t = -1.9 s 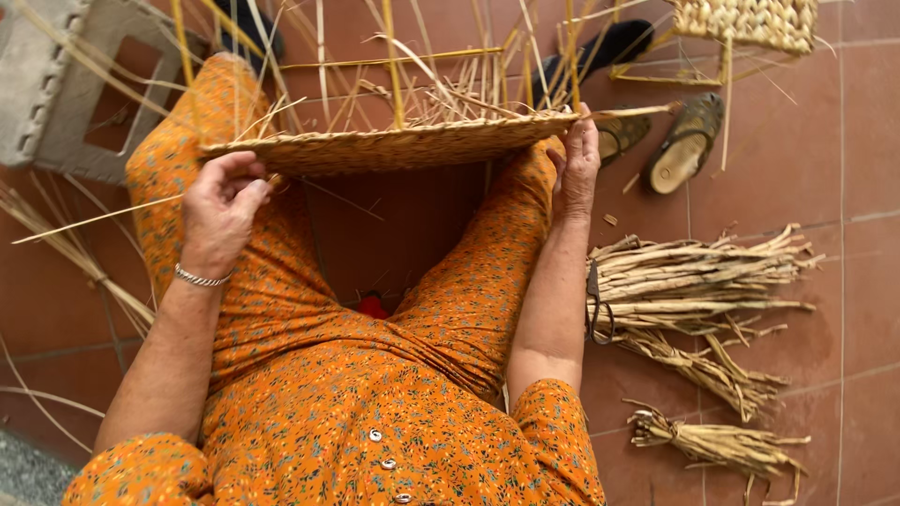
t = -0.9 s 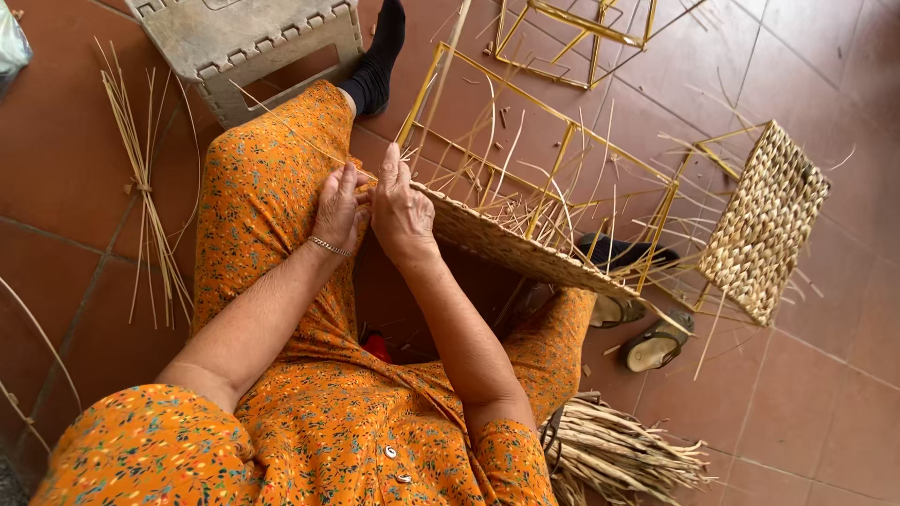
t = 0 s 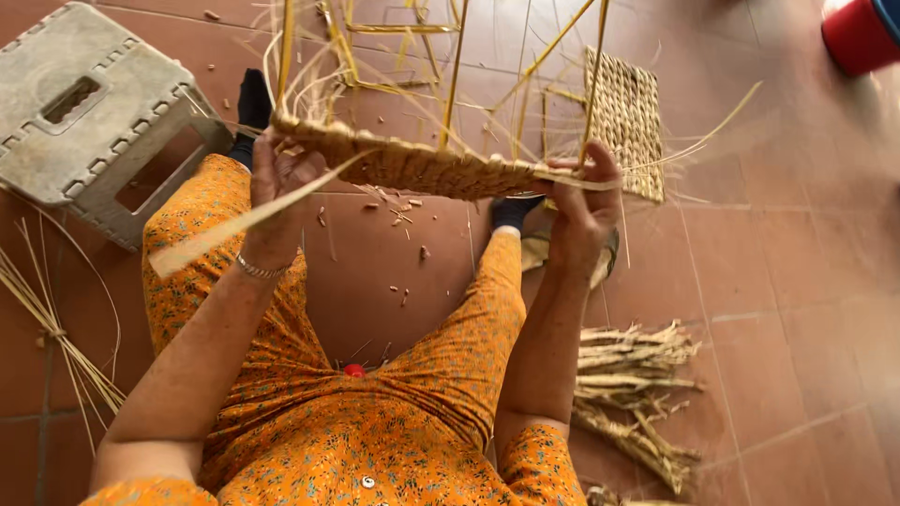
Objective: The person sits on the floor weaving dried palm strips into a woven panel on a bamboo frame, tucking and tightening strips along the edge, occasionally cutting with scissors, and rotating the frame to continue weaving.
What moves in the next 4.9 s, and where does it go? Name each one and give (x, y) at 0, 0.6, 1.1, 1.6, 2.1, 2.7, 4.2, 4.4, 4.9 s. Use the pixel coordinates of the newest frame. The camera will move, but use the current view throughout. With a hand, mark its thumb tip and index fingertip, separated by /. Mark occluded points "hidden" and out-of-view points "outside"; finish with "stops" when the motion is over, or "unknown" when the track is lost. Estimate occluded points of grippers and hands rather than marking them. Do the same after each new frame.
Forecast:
woven panel on yellow frame: (422, 166) (413, 278) (422, 274) (410, 275) (424, 275) (407, 264) (398, 268) (417, 269) (439, 273)
left hand: (306, 150)/(294, 121) (339, 272)/(315, 248) (303, 251)/(295, 252) (443, 314)/(445, 301) (425, 303)/(444, 277) (484, 300)/(485, 277) (482, 236)/(484, 201) (491, 212)/(490, 188) (505, 215)/(511, 178)
right hand: (564, 175)/(593, 142) (516, 317)/(524, 295) (507, 316)/(508, 299) (506, 313)/(511, 294) (544, 291)/(546, 275) (517, 303)/(521, 290) (513, 281)/(504, 271) (516, 263)/(515, 259) (507, 299)/(517, 293)

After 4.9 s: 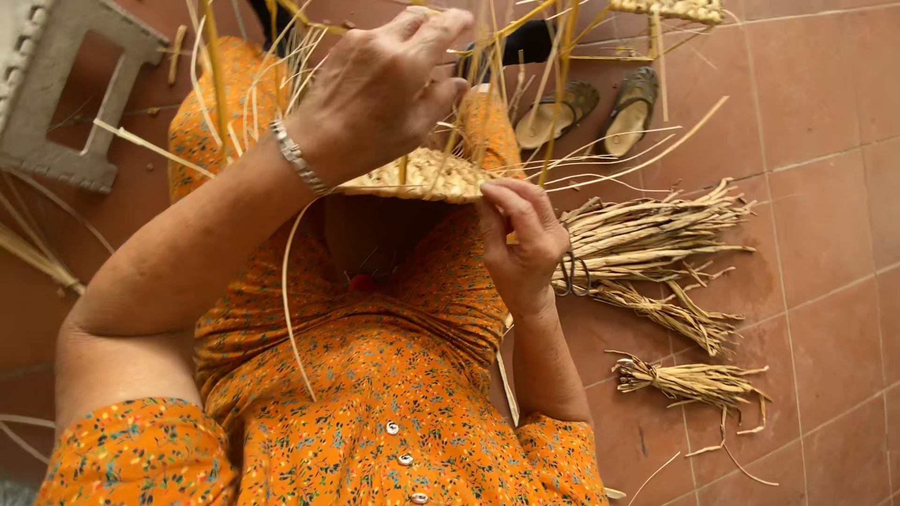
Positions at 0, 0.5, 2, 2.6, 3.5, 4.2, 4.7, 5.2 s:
woven panel on yellow frame: (387, 176) (374, 175) (369, 178) (365, 182) (383, 174) (403, 175) (404, 170) (374, 170)
dark metal scissors: (570, 270) (570, 270) (570, 270) (570, 270) (570, 270) (570, 270) (570, 270) (564, 250)
left hand: (458, 80)/(456, 18) (256, 244)/(252, 209) (295, 203)/(285, 197) (299, 220)/(291, 210) (309, 152)/(298, 82) (321, 164)/(326, 156) (290, 146)/(294, 143) (264, 132)/(263, 128)
right hand: (481, 196)/(490, 186) (354, 223)/(359, 201) (343, 175)/(338, 164) (301, 168)/(278, 136) (400, 117)/(401, 98) (459, 295)/(496, 249) (587, 251)/(591, 246) (555, 260)/(573, 252)

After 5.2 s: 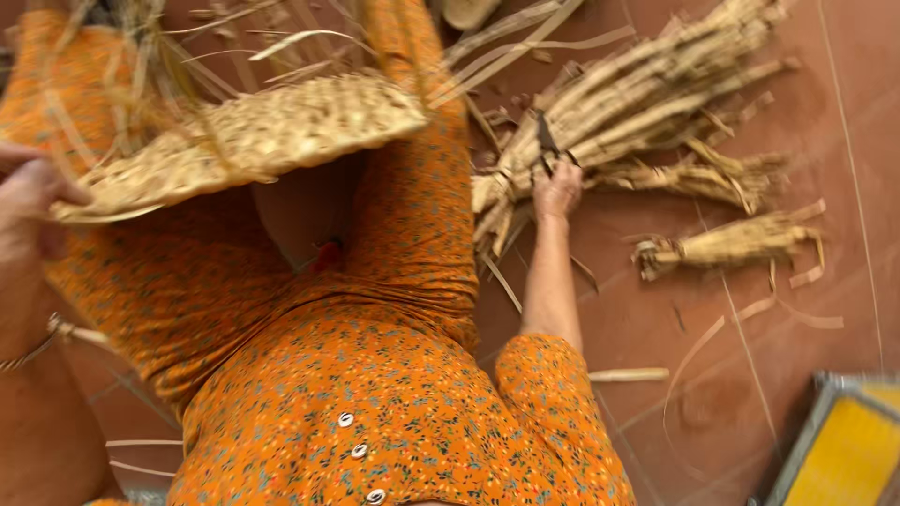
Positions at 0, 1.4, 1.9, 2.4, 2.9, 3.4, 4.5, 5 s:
woven panel on yellow frame: (246, 143) (188, 168) (203, 164) (215, 157) (246, 138) (325, 121) (271, 120) (299, 130)
dark metal scissors: (547, 148) (232, 230) (238, 223) (237, 214) (300, 257) (357, 229) (480, 204) (422, 243)
left hand: (75, 148)/(70, 144) (128, 196)/(110, 185) (131, 189)/(119, 182) (141, 192)/(131, 183) (102, 121)/(92, 118) (194, 131)/(187, 76) (224, 143)/(189, 73) (264, 107)/(258, 105)
right hand: (539, 162)/(557, 148) (262, 265)/(246, 194) (269, 255)/(255, 183) (264, 256)/(251, 171) (306, 292)/(300, 227) (344, 259)/(352, 188) (472, 221)/(482, 182) (414, 263)/(424, 211)

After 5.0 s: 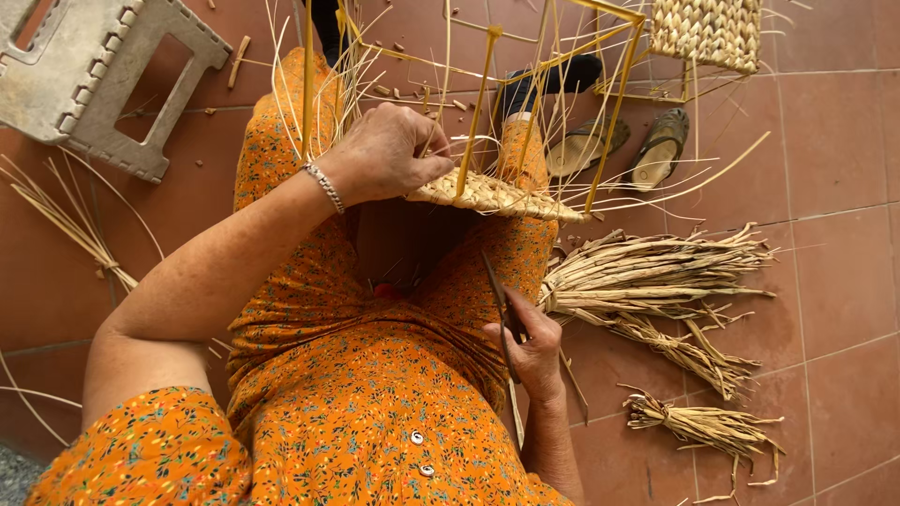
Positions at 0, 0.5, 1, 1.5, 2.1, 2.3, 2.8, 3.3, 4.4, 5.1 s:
woven panel on yellow frame: (457, 190) (441, 183) (441, 183) (442, 182) (439, 183) (451, 181) (468, 181) (472, 178) (443, 176) (431, 179)
dark metal scissors: (503, 309) (494, 314) (553, 305) (562, 284) (556, 259) (556, 251) (545, 225) (539, 203) (544, 362) (529, 383)
left hand: (447, 166)/(439, 162) (413, 7)/outside (316, 161)/(321, 113) (412, 147)/(407, 136) (416, 155)/(386, 139) (448, 128)/(439, 100) (513, 105)/(509, 103) (514, 124)/(507, 120) (473, 195)/(481, 152) (468, 171)/(457, 171)
right hand: (485, 324)/(507, 285) (475, 326)/(494, 290) (536, 315)/(558, 290) (589, 304)/(534, 257) (590, 266)/(520, 244) (589, 262)/(518, 239) (578, 227)/(502, 221) (566, 195)/(496, 202) (547, 335)/(557, 342) (560, 327)/(567, 328)

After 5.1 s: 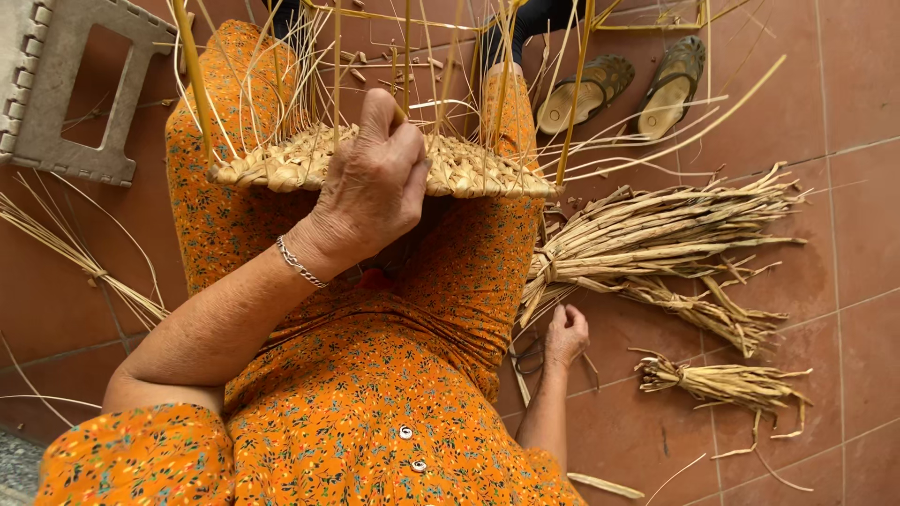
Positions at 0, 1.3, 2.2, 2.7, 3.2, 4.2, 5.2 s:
woven panel on yellow frame: (382, 166) (348, 170) (360, 160) (351, 58) outside (323, 99) (359, 186)
left hand: (419, 154)/(403, 158) (282, 201)/(255, 167) (318, 184)/(297, 123) (230, 183)/(224, 176) (273, 168)/(241, 147) (273, 96)/(237, 78) (229, 201)/(205, 190)
right hand: (560, 299)/(569, 299) (347, 212)/(329, 186) (348, 176)/(340, 145) outside outside (458, 65)/(437, 64) (412, 258)/(410, 244)

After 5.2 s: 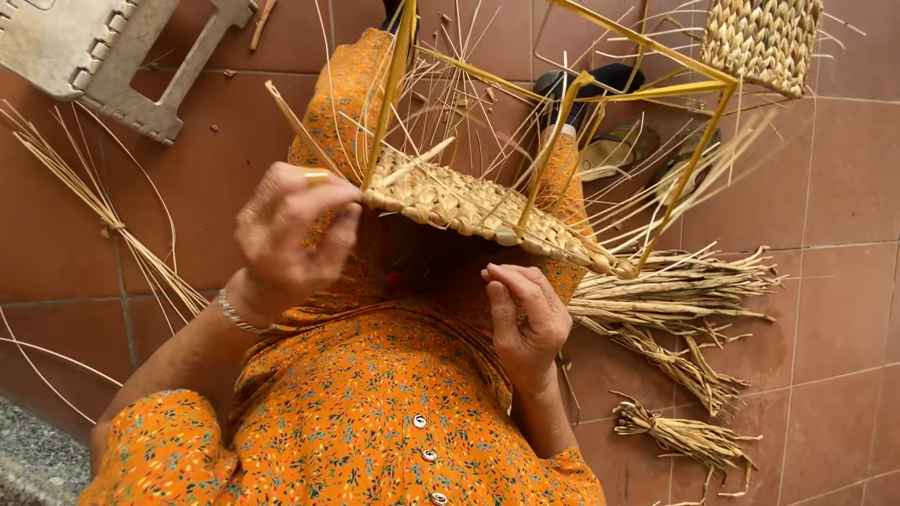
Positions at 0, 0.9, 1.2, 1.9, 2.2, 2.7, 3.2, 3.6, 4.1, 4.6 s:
left hand: (363, 199)/(353, 187) (385, 210)/(391, 182) (429, 204)/(405, 203) (377, 145)/(388, 128) (407, 168)/(414, 163) (412, 152)/(422, 147) (413, 185)/(419, 172) (400, 194)/(413, 214) (373, 153)/(376, 188) (423, 123)/(431, 138)
right hand: (493, 279)/(496, 266) (457, 242)/(471, 215) (437, 230)/(449, 193) (461, 222)/(471, 222) (446, 210)/(453, 207) (423, 202)/(423, 191) (464, 167)/(465, 156) (471, 227)/(470, 219) (451, 229)/(453, 217) (453, 185)/(454, 172)

